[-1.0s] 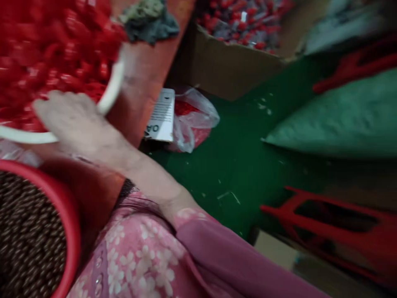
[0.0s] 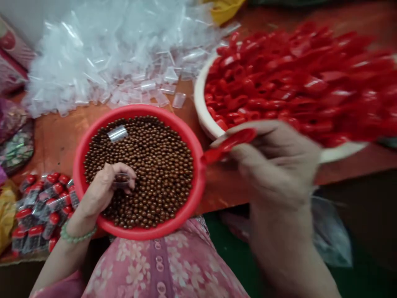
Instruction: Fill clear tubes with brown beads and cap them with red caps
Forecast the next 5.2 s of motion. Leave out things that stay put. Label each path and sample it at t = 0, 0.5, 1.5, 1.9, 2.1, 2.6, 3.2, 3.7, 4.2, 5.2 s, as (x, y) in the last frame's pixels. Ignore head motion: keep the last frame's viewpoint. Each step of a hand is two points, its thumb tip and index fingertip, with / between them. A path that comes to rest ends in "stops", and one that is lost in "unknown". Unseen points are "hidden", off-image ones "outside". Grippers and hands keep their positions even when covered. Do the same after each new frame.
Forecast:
clear plastic tube: (122, 180) (114, 181) (113, 174) (102, 175) (97, 174) (94, 175) (82, 176) (82, 173) (81, 175) (85, 176)
red flip cap: hidden (133, 163) (115, 154) (113, 163) (110, 166) (111, 171) (90, 152) (89, 159) (92, 162) (90, 165)
left hand: (117, 167)/(134, 178) (117, 189)/(126, 179) (124, 177)/(127, 167) (118, 180)/(122, 168) (115, 179)/(118, 166) (113, 182)/(115, 166) (85, 170)/(104, 158) (94, 178)/(111, 166) (94, 175)/(109, 173) (93, 175)/(109, 177)

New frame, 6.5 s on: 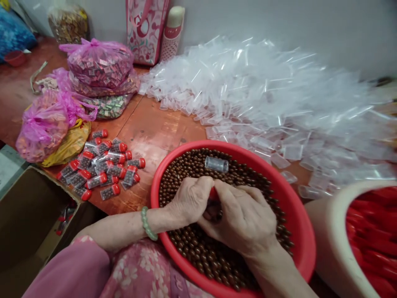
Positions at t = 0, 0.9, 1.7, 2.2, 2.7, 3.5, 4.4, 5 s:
clear plastic tube: (213, 208) (116, 176) stops
red flip cap: (213, 194) (123, 170) stops
clear plastic tube: (216, 164) (217, 160) (219, 179) (218, 185) (216, 193) (211, 167) (208, 185) (205, 169)
right hand: (192, 202)/(210, 180) (227, 169)/(226, 158) (212, 179)/(220, 181) (206, 197)/(216, 203) unknown

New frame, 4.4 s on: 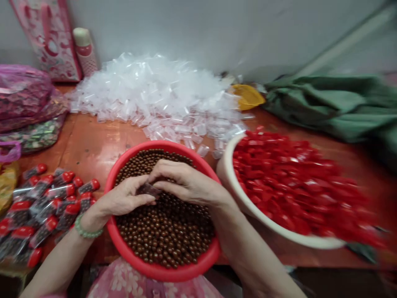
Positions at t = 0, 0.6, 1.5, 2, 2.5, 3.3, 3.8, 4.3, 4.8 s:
clear plastic tube: (150, 190) (147, 175) (144, 174) (139, 176) (135, 174) (142, 180) (145, 181) (143, 184) (140, 178)
red flip cap: hidden hidden (240, 177) (163, 172) (154, 174) (149, 168) (149, 174) (148, 177) (142, 171)
left hand: (158, 200)/(163, 190) (158, 183)/(154, 177) (155, 185)/(152, 176) (157, 182)/(149, 175) (152, 178)/(145, 175) (158, 187)/(154, 181) (156, 189)/(157, 183) (155, 191)/(153, 189) (157, 185)/(155, 183)
right hand: (156, 184)/(151, 187) (238, 163)/(234, 167) (246, 178)/(238, 174) (168, 157)/(166, 155) (158, 172)/(153, 165) (152, 172)/(152, 164) (150, 178)/(148, 173) (144, 197)/(143, 176) (138, 195)/(139, 165)

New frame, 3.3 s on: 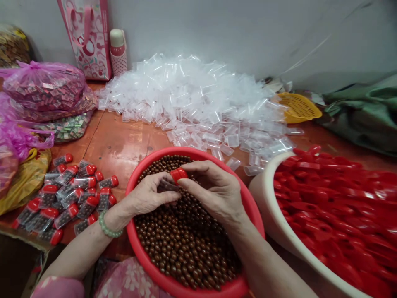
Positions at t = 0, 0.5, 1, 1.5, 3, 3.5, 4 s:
red flip cap: (179, 175) (175, 181) (173, 184) (167, 176) (159, 193) hidden hidden
left hand: (185, 196)/(180, 189) (182, 199)/(182, 192) (180, 200)/(177, 197) (185, 195)/(180, 192) unknown
right hand: (181, 180)/(183, 171) (176, 185)/(175, 180) (167, 205)/(169, 182) (159, 200)/(165, 169) (155, 203)/(154, 179) (163, 195)/(158, 182) (174, 185)/(170, 180)

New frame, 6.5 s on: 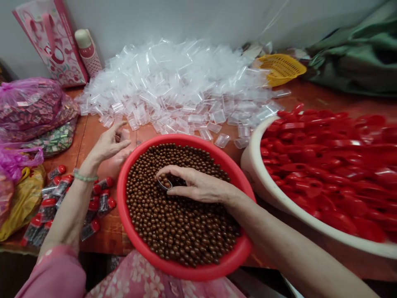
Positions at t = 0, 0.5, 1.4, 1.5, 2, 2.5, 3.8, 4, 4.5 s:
clear plastic tube: (164, 183) (185, 178) (198, 173) (199, 174) (191, 176) (188, 174) (187, 174) (187, 174) hidden
clear plastic tube: (119, 136) (165, 169) (177, 186) (179, 189) (185, 198) (194, 200) (183, 189) (175, 182) (159, 180)
red flip cap: hidden hidden hidden hidden hidden hidden (299, 168) (216, 174) (187, 184)
left hand: (131, 143)/(128, 129) (163, 176)/(170, 168) (165, 176)/(166, 178) (166, 182)/(166, 185) (172, 201)/(187, 204) (187, 214)/(196, 199) (190, 200)/(189, 202) (184, 197)/(185, 193) (182, 186)/(174, 182)
right hand: (168, 190)/(156, 177) (185, 186)/(175, 173) (195, 182)/(188, 171) (198, 182)/(193, 172) (193, 181)/(191, 179) (191, 180)/(184, 170) (292, 170)/(288, 163) (225, 171)/(222, 164) (190, 187)/(188, 178)

